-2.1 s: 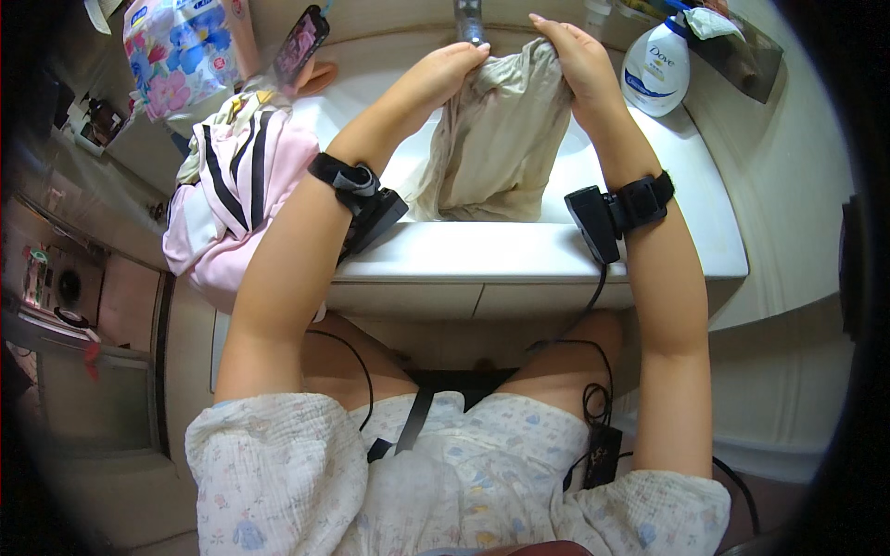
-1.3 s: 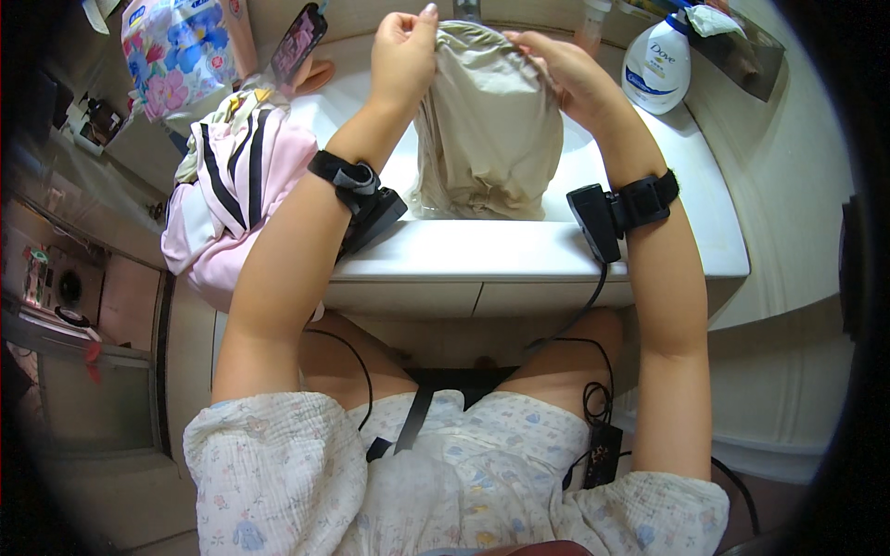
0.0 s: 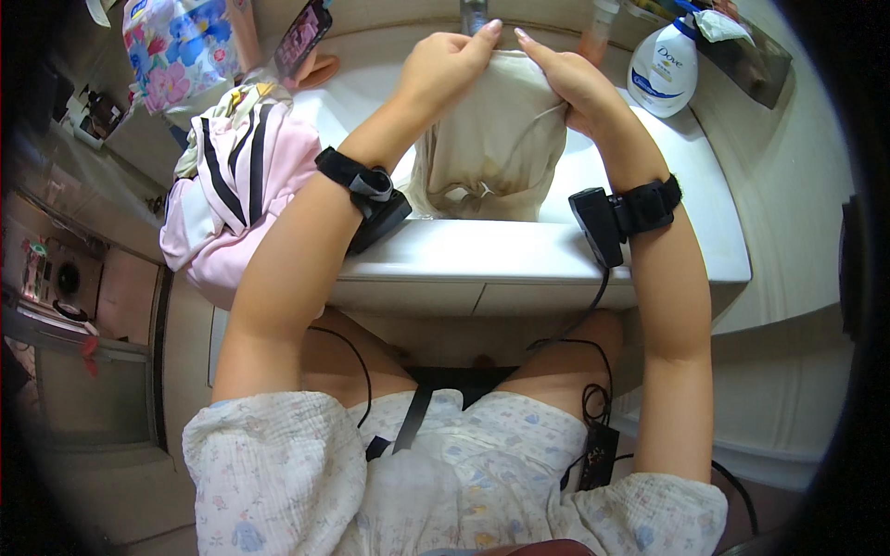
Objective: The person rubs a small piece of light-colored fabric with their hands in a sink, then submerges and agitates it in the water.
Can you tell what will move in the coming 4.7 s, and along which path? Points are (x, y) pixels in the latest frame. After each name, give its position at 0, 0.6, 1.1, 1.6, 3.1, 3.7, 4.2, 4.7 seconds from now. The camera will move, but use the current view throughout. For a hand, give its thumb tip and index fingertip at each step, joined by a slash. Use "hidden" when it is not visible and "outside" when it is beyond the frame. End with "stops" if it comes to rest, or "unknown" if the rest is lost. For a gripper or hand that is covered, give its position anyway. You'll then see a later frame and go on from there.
left hand: (500, 31)/(475, 72) (490, 20)/(472, 41) (494, 28)/(478, 47) (508, 37)/(489, 50) (501, 27)/(482, 56) (525, 41)/(497, 66) (533, 53)/(495, 74) (494, 31)/(468, 64)
right hand: (517, 35)/(510, 65) (501, 39)/(480, 63) (505, 40)/(486, 62) (509, 43)/(488, 64) (513, 28)/(491, 52) (509, 37)/(488, 54) (502, 51)/(483, 72) (529, 24)/(507, 44)

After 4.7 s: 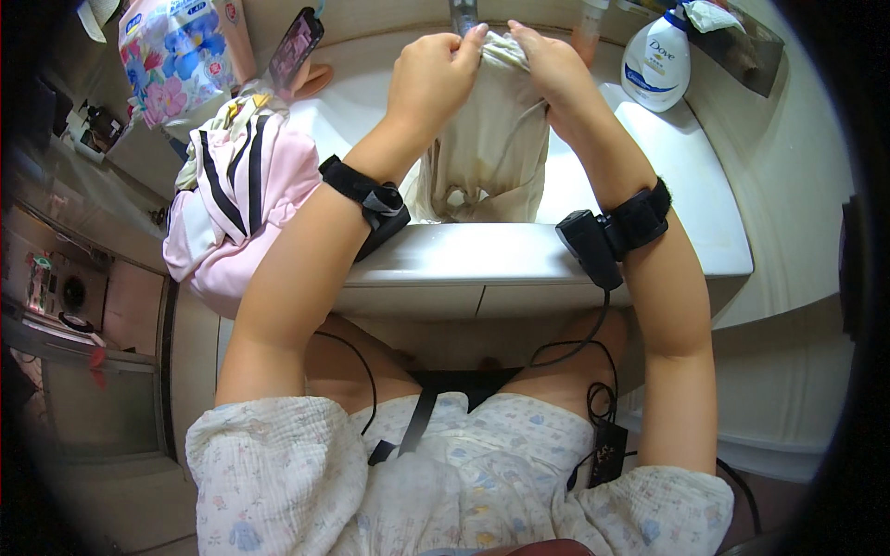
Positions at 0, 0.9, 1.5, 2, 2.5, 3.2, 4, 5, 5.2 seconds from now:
beige cloth garment: (487, 136) (510, 144) (500, 135) (491, 155) (487, 158) (489, 159) (484, 149) (488, 154) (480, 152)
left hand: (485, 33)/(461, 67) (510, 73)/(509, 70) (487, 42)/(468, 69) (514, 35)/(493, 67) (512, 41)/(495, 66) (526, 42)/(500, 71) (484, 22)/(466, 51) (502, 38)/(486, 69) (474, 29)/(465, 60)
right hand: (519, 24)/(498, 45) (530, 16)/(510, 39) (536, 13)/(513, 34) (510, 37)/(494, 68) (496, 42)/(474, 66) (511, 32)/(486, 59) (492, 30)/(467, 58) (497, 41)/(480, 71) (483, 38)/(465, 72)

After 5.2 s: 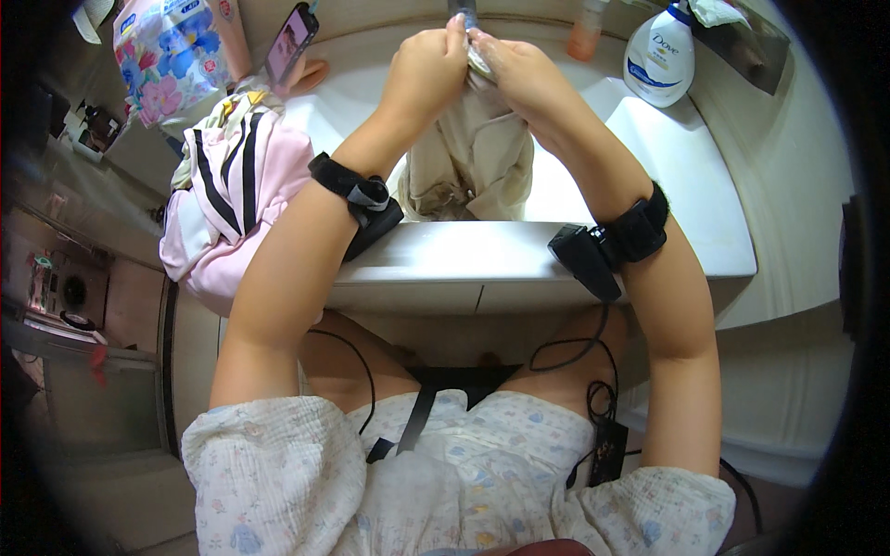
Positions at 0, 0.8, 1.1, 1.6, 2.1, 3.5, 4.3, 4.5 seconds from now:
left hand: (469, 21)/(460, 53) (480, 22)/(474, 56) (486, 18)/(469, 49) (508, 27)/(485, 58) (493, 23)/(477, 56) (461, 17)/(453, 49) (462, 20)/(455, 52) (477, 26)/(469, 57)
right hand: (478, 31)/(459, 65) (492, 26)/(471, 58) (491, 18)/(469, 53) (496, 29)/(480, 62) (494, 28)/(480, 64) (479, 27)/(469, 68) (478, 31)/(473, 75) (489, 23)/(475, 53)

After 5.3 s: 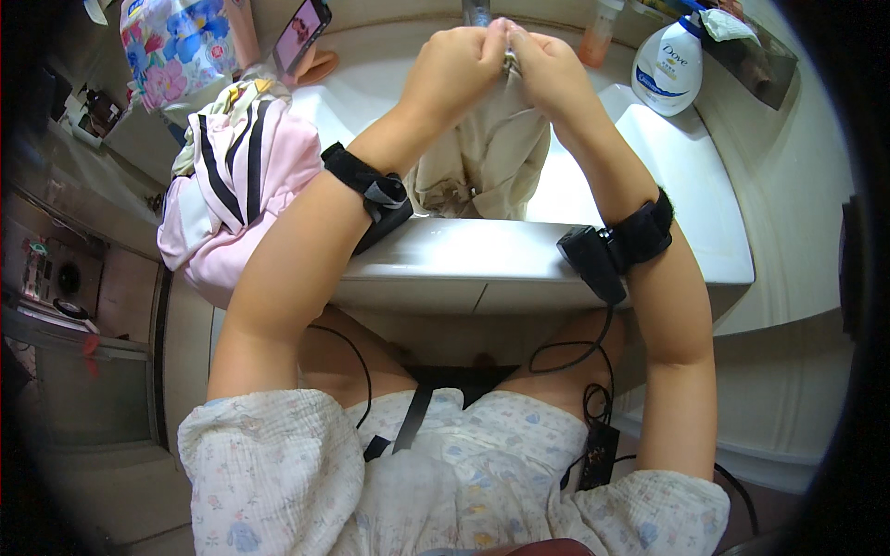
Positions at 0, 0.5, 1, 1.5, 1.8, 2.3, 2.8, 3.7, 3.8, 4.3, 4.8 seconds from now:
left hand: (501, 26)/(491, 57) (484, 19)/(475, 49) (515, 32)/(492, 52) (492, 30)/(481, 59) (528, 46)/(500, 69) (486, 20)/(471, 48) (520, 37)/(498, 56) (508, 27)/(492, 51) (494, 19)/(481, 45) (502, 25)/(489, 57) (481, 19)/(472, 49)
right hand: (513, 25)/(494, 55) (495, 33)/(489, 71) (505, 38)/(486, 69) (512, 25)/(494, 58) (517, 38)/(498, 65) (498, 35)/(484, 69) (516, 32)/(499, 63) (505, 38)/(491, 69) (495, 40)/(483, 74) (521, 23)/(499, 56) (493, 32)/(479, 68)

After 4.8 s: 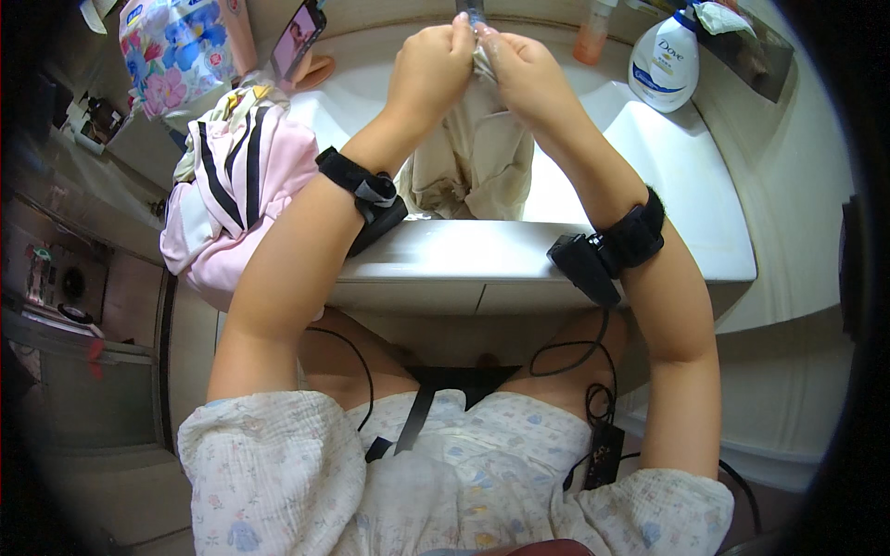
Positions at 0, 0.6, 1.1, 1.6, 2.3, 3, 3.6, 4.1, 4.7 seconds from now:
left hand: (472, 20)/(464, 50) (499, 32)/(477, 61) (509, 41)/(494, 69) (476, 26)/(459, 55) (482, 13)/(472, 45) (475, 16)/(462, 48) (480, 19)/(471, 51) (505, 33)/(486, 57) (491, 22)/(480, 49)
right hand: (483, 33)/(471, 69) (493, 54)/(483, 85) (511, 31)/(491, 54) (490, 25)/(474, 50) (485, 35)/(473, 68) (486, 32)/(477, 68) (491, 30)/(473, 62) (507, 30)/(492, 63) (502, 27)/(488, 61)

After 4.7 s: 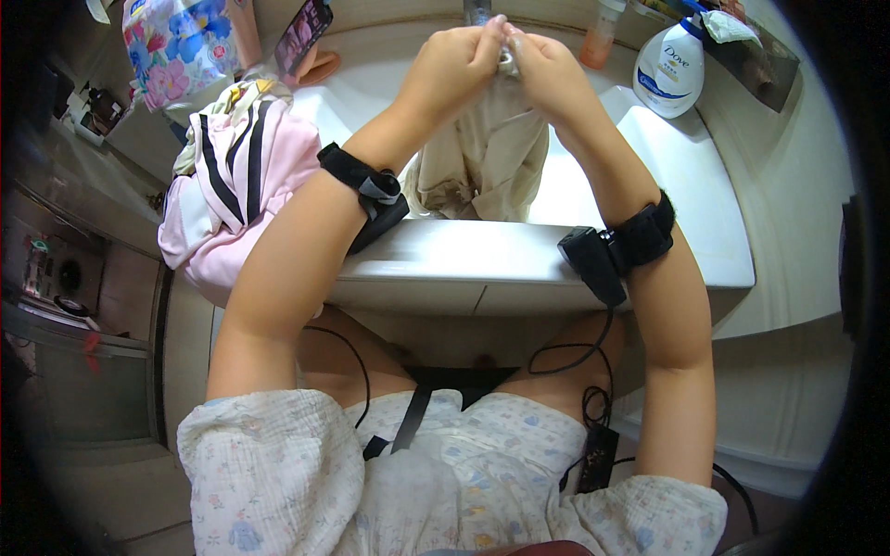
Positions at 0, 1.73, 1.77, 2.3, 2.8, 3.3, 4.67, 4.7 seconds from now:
left hand: (500, 23)/(487, 50) (498, 27)/(480, 57) (502, 30)/(484, 58) (480, 18)/(474, 41) (521, 38)/(500, 57) (501, 29)/(486, 48) (489, 23)/(472, 50) (485, 23)/(469, 52)
right hand: (511, 28)/(495, 62) (501, 39)/(489, 73) (504, 39)/(491, 72) (492, 40)/(482, 77) (509, 38)/(490, 67) (503, 42)/(491, 76) (496, 46)/(484, 80) (492, 49)/(480, 80)

